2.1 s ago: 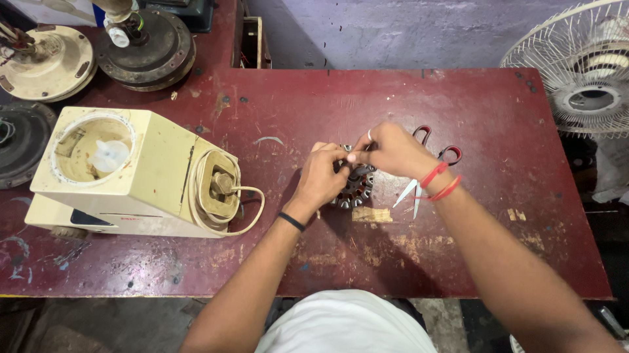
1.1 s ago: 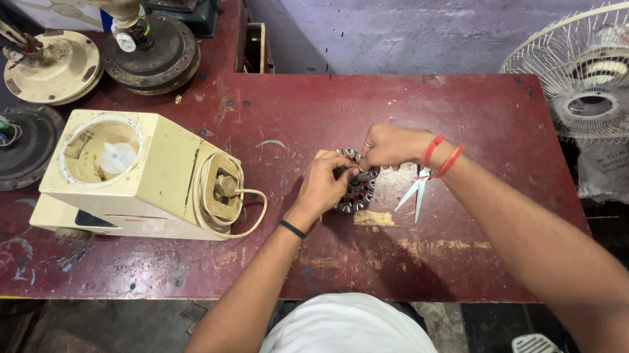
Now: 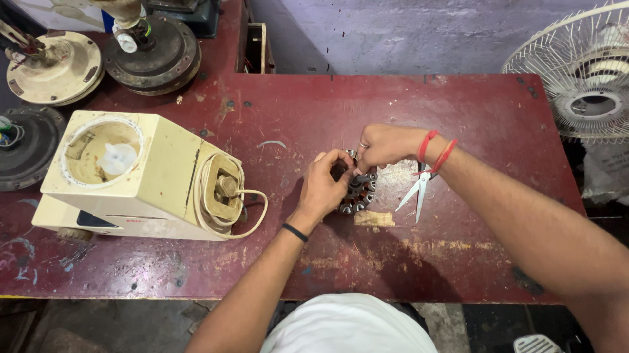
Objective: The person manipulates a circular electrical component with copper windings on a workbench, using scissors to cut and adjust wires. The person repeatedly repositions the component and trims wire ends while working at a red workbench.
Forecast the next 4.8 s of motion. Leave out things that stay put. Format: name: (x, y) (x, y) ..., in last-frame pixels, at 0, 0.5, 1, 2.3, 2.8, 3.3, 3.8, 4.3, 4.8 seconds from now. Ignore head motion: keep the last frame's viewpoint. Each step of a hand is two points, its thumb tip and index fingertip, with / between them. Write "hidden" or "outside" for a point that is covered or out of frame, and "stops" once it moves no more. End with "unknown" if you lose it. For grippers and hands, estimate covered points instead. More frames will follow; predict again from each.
round motor stator with copper windings: (354, 187) (351, 182) (354, 181) (344, 180) stops
left hand: (355, 171)/(349, 164) (360, 189)/(352, 168) (352, 185)/(356, 174) (347, 167)/(345, 156) (347, 167)/(345, 158) (347, 165)/(342, 150) (355, 165)/(347, 151) (352, 165)/(349, 149) (347, 168)/(348, 153)
right hand: (363, 172)/(372, 171) (363, 163)/(372, 170) (368, 166)/(370, 175) (358, 165)/(354, 150) (353, 161)/(355, 156) (353, 155)/(356, 157) (369, 150)/(366, 144) (362, 166)/(358, 158) (359, 159)/(359, 168)

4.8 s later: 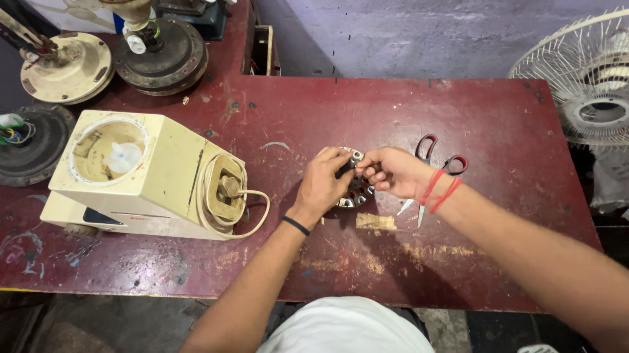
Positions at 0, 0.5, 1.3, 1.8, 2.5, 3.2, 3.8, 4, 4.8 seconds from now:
right hand: (362, 162)/(362, 171) (369, 168)/(364, 160) (374, 160)/(367, 157) (362, 171)/(366, 165) (365, 171)/(367, 163) (372, 163)/(370, 153) (369, 162)/(367, 169) (377, 165)/(372, 158) (375, 160)/(371, 162)

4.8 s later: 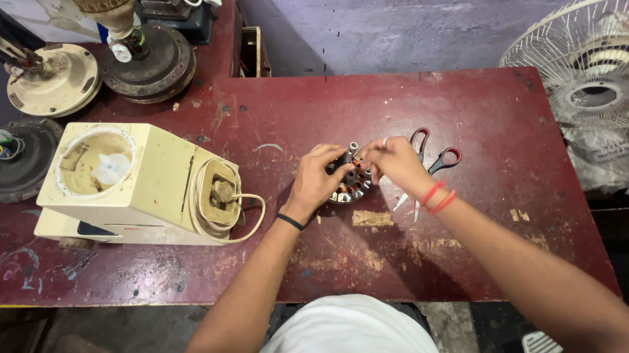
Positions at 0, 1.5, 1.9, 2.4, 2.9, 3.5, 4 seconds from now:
round motor stator with copper windings: (347, 178) (334, 171) stops
left hand: (351, 166)/(344, 149) (326, 136)/(332, 122) (320, 139)/(317, 123) (338, 183)/(349, 197) (307, 161)/(311, 172) (320, 166)/(321, 175) (297, 201)/(297, 196)
right hand: (366, 154)/(361, 156) (314, 216)/(316, 223) (312, 233)/(311, 236) (357, 207)/(355, 214) (396, 226)/(392, 235) (384, 270)/(387, 286) (517, 217)/(490, 221)

